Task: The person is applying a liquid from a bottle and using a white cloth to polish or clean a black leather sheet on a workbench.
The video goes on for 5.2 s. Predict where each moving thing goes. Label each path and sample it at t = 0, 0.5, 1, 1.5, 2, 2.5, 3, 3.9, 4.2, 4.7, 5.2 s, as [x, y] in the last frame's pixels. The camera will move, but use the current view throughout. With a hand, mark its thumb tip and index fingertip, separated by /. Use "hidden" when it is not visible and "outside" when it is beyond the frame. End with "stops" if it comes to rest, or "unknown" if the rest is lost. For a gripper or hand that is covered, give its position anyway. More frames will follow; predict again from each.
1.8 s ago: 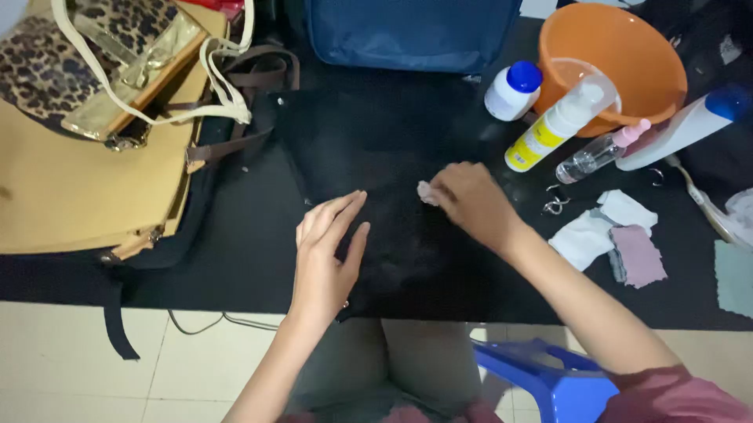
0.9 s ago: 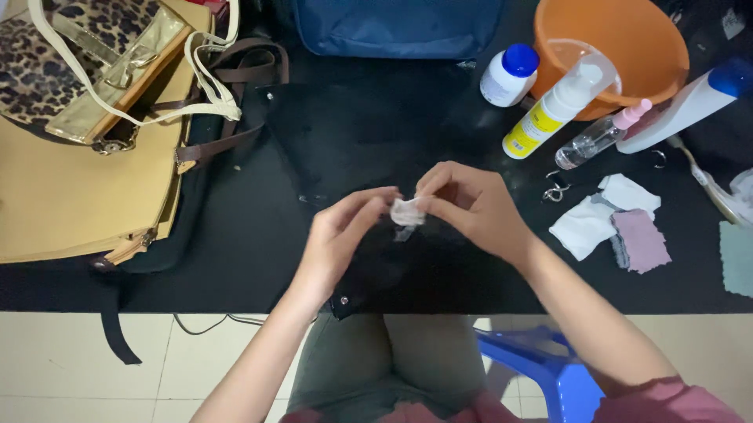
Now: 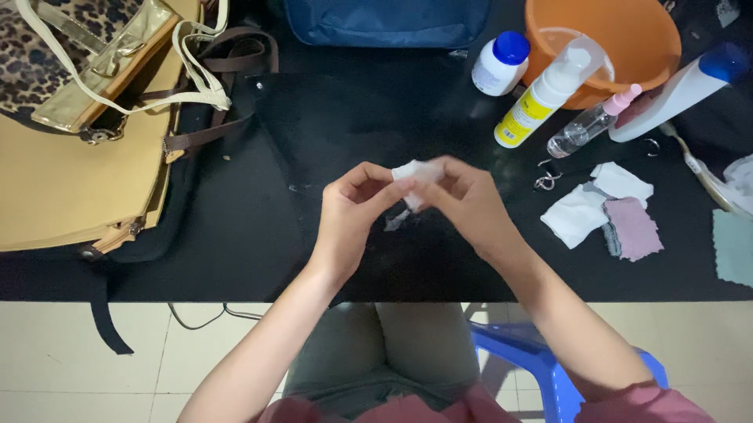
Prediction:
small white wiping cloth: [415, 181] [408, 195] [419, 183] [351, 267] [346, 275] [341, 268] [465, 171] [476, 156] [474, 145] [452, 178] [530, 168]
left hand: [413, 184]/[405, 182] [403, 181]/[392, 174] [396, 188]/[385, 168] [312, 227]/[312, 201] stops
right hand: [417, 182]/[413, 177] [417, 194]/[415, 194] [456, 165]/[421, 163] [341, 352]/[336, 282] [340, 372]/[332, 294] [343, 358]/[329, 287] [379, 306]/[361, 257] [435, 205]/[465, 163] [444, 179]/[460, 143] [426, 239]/[437, 191] [500, 210]/[514, 178]

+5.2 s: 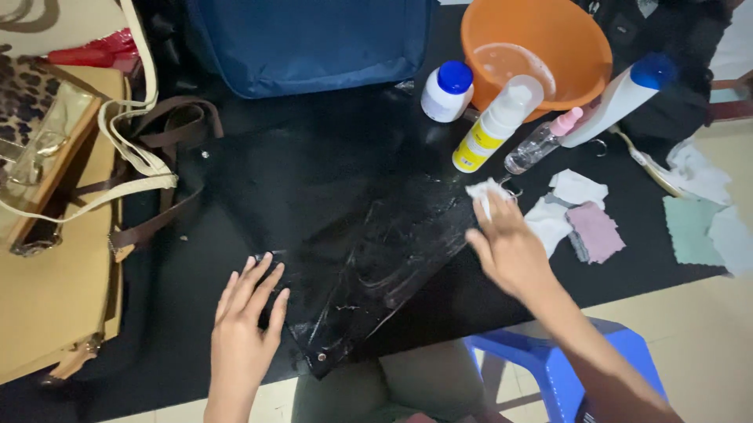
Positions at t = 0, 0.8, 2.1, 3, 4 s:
small white wiping cloth: [488, 196] [386, 254] [342, 301] [433, 216] [446, 190]
right hand: [468, 235]/[476, 201] [398, 297]/[385, 263] [328, 362]/[322, 307] [406, 245]/[405, 203] [440, 203]/[449, 170]

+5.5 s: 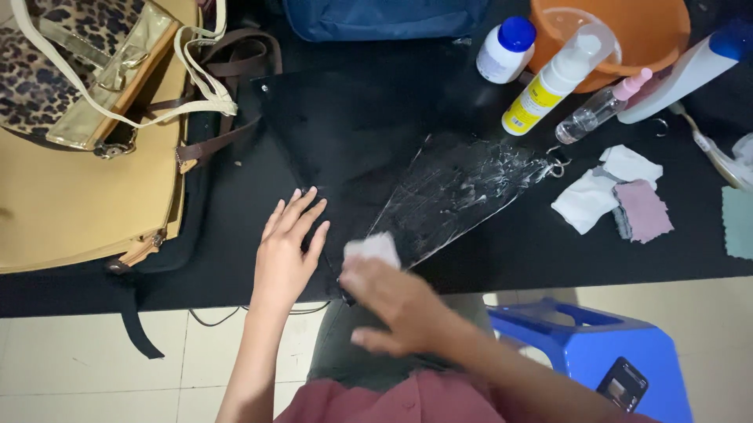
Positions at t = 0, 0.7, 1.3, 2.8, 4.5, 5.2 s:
small white wiping cloth: [372, 255] [454, 190] [461, 178] [441, 190] [431, 194] [441, 217]
left hand: [324, 226]/[325, 203] [329, 224]/[328, 202] [328, 226]/[330, 202] [328, 224]/[328, 200] [537, 395]/[535, 298] [337, 209]/[320, 171]
right hand: [353, 335]/[342, 280] [428, 271]/[418, 231] [417, 236]/[430, 184] [432, 238]/[419, 201] [404, 249]/[405, 197] [420, 275]/[419, 222]

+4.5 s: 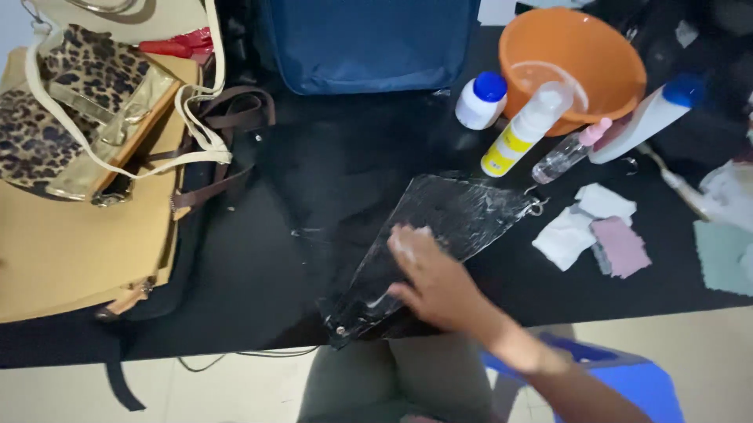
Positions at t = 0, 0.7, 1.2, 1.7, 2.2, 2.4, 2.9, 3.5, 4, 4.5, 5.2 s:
small white wiping cloth: [412, 241] [421, 263] [425, 268] [466, 219] [460, 213] [398, 251] [386, 256] [365, 314] [338, 333] [377, 293] [350, 322]
left hand: outside/[493, 355] [322, 256]/[306, 220] [320, 255]/[297, 221] [319, 254]/[298, 221] [321, 255]/[300, 221] [320, 255]/[300, 222] [318, 255]/[298, 223] stops
right hand: [390, 293]/[389, 242] [405, 320]/[402, 267] [403, 329]/[405, 276] [429, 256]/[446, 215] [435, 253]/[440, 216] [386, 310]/[385, 265] [380, 318]/[373, 267] [369, 371]/[357, 318] [341, 388]/[330, 338] [371, 339]/[364, 300] [339, 376]/[337, 327]

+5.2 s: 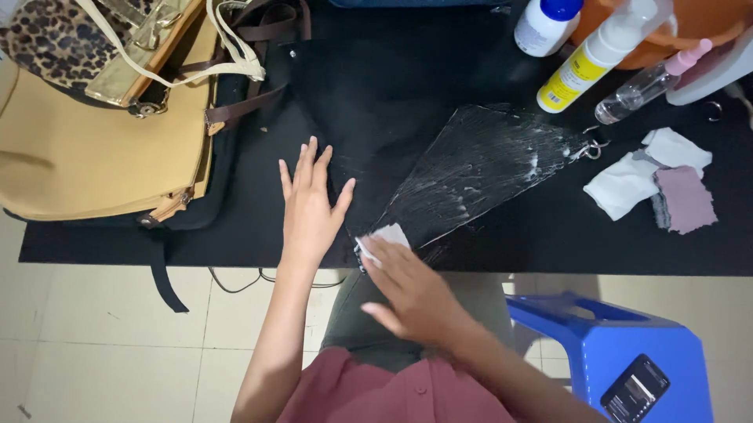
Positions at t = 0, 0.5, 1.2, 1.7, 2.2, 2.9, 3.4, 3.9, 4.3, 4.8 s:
small white wiping cloth: [384, 244] [409, 227] [441, 184] [404, 220] [406, 226] [461, 167] [455, 125] [496, 102] [466, 123] [470, 133]
black leather sheet with metal snaps: [412, 134] [412, 134] [412, 134] [412, 134] [412, 134] [414, 128] [412, 63] [404, 72] [404, 68] [404, 87]
left hand: [353, 181]/[331, 148] [354, 180]/[333, 148] [353, 181]/[334, 149] [353, 182]/[335, 149] [352, 185]/[334, 152] [341, 113]/[327, 105] [323, 56]/[313, 40] [328, 52]/[304, 35] [328, 66]/[273, 16] [318, 76]/[286, 33]
right hand: [368, 297]/[368, 251] [402, 275]/[397, 232] [411, 240]/[413, 196] [390, 277]/[386, 231] [413, 256]/[411, 206] [418, 239]/[436, 166] [418, 181]/[439, 123] [451, 142]/[467, 104] [443, 163]/[448, 123] [442, 168]/[452, 132]

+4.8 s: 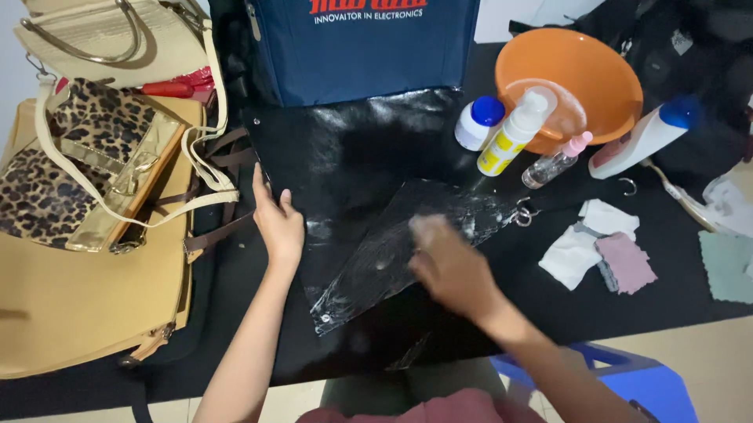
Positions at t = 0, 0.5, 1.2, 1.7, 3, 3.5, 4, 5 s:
small white wiping cloth: [428, 228] [455, 228] [450, 200] [413, 192] [329, 310] [367, 269] [395, 241] [414, 222]
right hand: [409, 262]/[412, 228] [427, 260]/[438, 232] [407, 231]/[420, 202] [387, 231]/[392, 195] [332, 369]/[325, 317] [356, 328]/[356, 281] [376, 298]/[377, 259] [385, 267]/[395, 239]

